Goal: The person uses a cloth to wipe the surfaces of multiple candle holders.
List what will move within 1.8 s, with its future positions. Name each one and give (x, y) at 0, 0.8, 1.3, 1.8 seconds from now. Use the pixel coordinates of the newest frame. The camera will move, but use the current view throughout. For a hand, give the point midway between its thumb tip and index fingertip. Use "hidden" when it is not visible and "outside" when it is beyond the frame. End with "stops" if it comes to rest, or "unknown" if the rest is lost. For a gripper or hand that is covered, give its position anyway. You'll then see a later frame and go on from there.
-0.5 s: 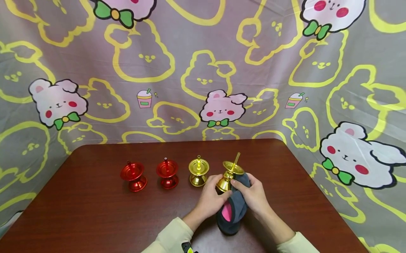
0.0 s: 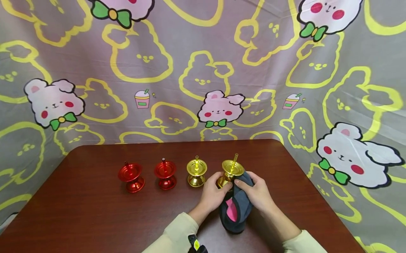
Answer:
dark gray and pink cloth: (236, 204) (260, 197) (272, 177) (268, 179)
left hand: (230, 180) (227, 177) (227, 174) (224, 172)
right hand: (236, 178) (259, 175) (268, 165) (255, 176)

